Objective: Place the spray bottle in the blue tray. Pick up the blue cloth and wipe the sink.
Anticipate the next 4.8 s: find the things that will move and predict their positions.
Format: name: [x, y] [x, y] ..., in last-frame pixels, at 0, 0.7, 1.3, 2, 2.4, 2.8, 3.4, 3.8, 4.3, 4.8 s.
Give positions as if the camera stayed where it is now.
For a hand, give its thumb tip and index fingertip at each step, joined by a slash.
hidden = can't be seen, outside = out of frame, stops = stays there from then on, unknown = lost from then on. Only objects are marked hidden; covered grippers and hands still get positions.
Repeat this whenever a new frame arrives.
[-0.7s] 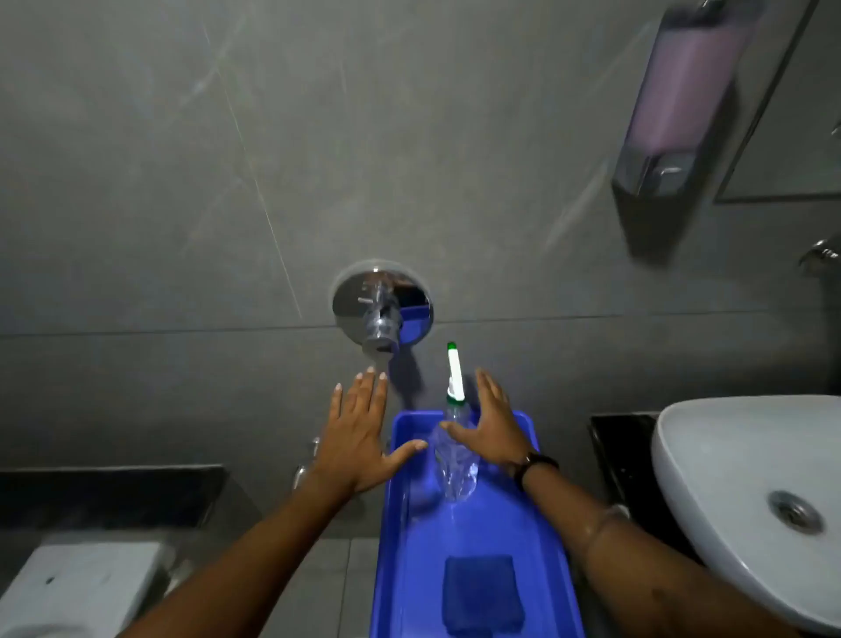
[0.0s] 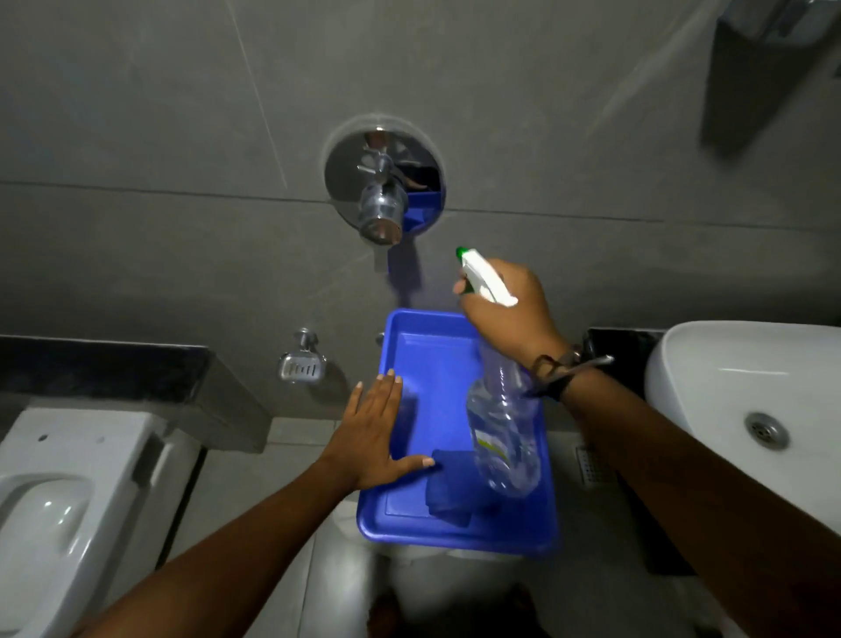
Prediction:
clear spray bottle with white and green trigger: [501, 401] [547, 587] [555, 594] [558, 606] [494, 388] [457, 353] [465, 354] stops
blue cloth: [457, 485] [457, 485] [457, 485] [457, 485] [457, 485] [457, 485] [459, 481] [480, 473] [622, 470] [704, 529]
left hand: [433, 463]/[398, 382] [432, 535]/[394, 423] [432, 534]/[393, 422] [431, 536]/[393, 423] [430, 537]/[391, 421] [429, 531]/[393, 420] [454, 467]/[436, 465] [473, 453]/[482, 454] [612, 484]/[605, 470] [767, 606]/[714, 537]
right hand: [470, 308]/[470, 310] [476, 505]/[487, 502] [483, 510]/[494, 510] [493, 498]/[497, 500] [494, 290]/[485, 280] [463, 294]/[461, 283] [471, 470]/[496, 465] [494, 465]/[502, 467] [749, 456]/[744, 460] [815, 474]/[815, 469]

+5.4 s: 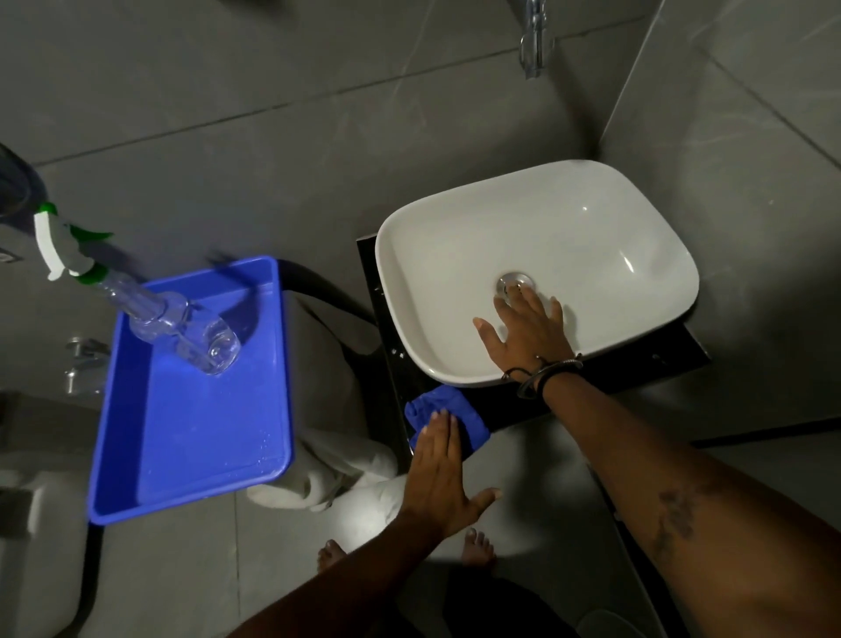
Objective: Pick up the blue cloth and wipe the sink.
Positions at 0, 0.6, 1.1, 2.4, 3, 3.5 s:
blue cloth: [445, 417] [422, 415] [367, 294] [429, 417] [521, 408] [676, 347]
left hand: [506, 484]/[452, 414] [486, 471]/[427, 397] [400, 367]/[391, 287] [423, 397]/[394, 358] [463, 306]/[404, 269] [461, 303]/[404, 265]
right hand: [482, 322]/[497, 305] [483, 321]/[499, 308] [485, 321]/[503, 309] [453, 447]/[456, 412] [504, 452]/[519, 398] [614, 365]/[654, 339]

